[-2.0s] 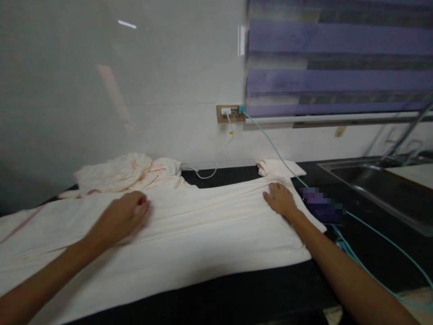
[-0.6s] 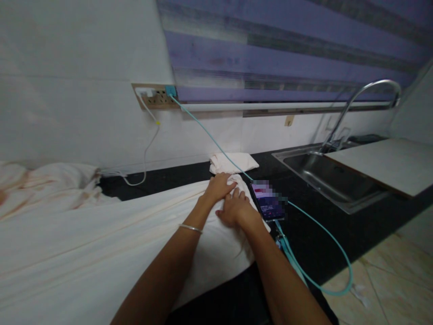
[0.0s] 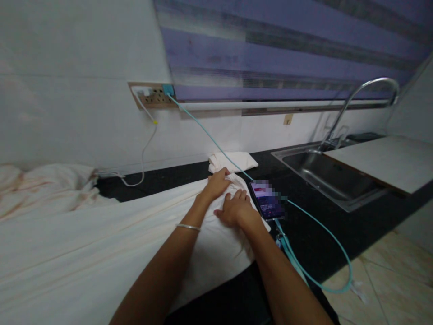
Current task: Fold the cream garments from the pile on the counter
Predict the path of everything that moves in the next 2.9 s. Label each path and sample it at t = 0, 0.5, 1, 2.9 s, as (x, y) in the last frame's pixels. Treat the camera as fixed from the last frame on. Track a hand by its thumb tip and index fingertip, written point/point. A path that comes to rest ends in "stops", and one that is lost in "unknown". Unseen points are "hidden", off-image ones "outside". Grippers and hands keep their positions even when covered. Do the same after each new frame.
left hand: (227, 181)/(231, 177) (235, 180)/(233, 176) (237, 178)/(234, 177) (260, 210)/(255, 208)

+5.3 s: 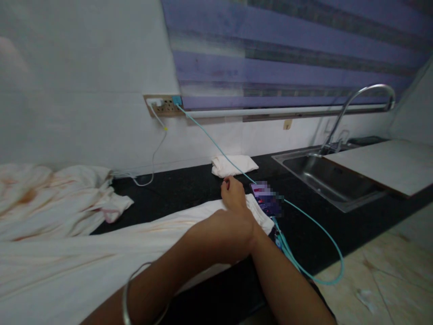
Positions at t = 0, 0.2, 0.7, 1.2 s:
long cream garment: (125, 253) (122, 255) (115, 272) (104, 282)
left hand: (249, 240)/(244, 241) (211, 246)/(209, 236) (202, 274)/(203, 276) (199, 292)/(198, 288)

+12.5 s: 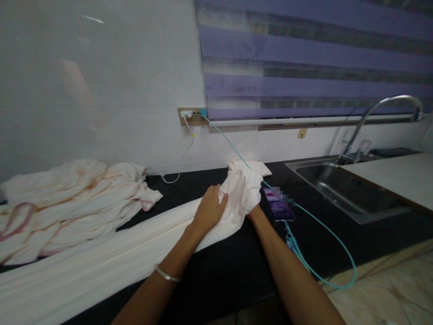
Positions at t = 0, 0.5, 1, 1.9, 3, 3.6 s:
long cream garment: (132, 251) (115, 258) (97, 269) (107, 258) (114, 255) (106, 258)
left hand: (228, 197)/(224, 187) (212, 199)/(212, 197) (188, 188)/(191, 198) (218, 211)/(216, 199) (224, 203)/(224, 196) (216, 195)/(216, 199)

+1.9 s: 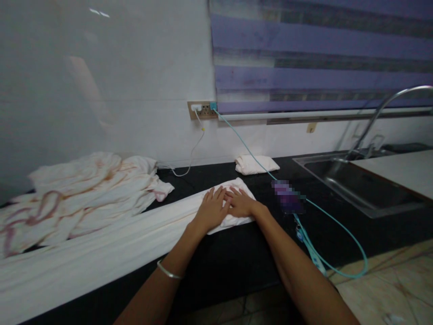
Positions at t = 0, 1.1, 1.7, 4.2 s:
long cream garment: (129, 242) (136, 238) (129, 241) (141, 237)
left hand: (228, 202)/(225, 191) (235, 194)/(234, 188) (227, 186)/(226, 190) (234, 198)/(232, 190)
right hand: (223, 213)/(219, 195) (236, 178)/(230, 183) (234, 175)/(221, 178) unknown

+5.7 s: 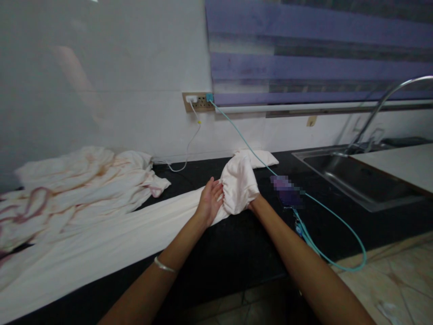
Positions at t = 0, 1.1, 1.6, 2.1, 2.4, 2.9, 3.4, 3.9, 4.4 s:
long cream garment: (132, 235) (132, 236) (136, 236) (135, 237) (134, 238) (136, 236) (133, 238) (134, 237) (151, 230)
left hand: (214, 178)/(220, 182) (209, 176)/(219, 176) (214, 180)/(225, 177) (209, 180)/(219, 177) (209, 181)/(219, 179) (206, 183)/(213, 179) (208, 185)/(215, 179) (206, 189)/(208, 178) (220, 186)/(216, 175)

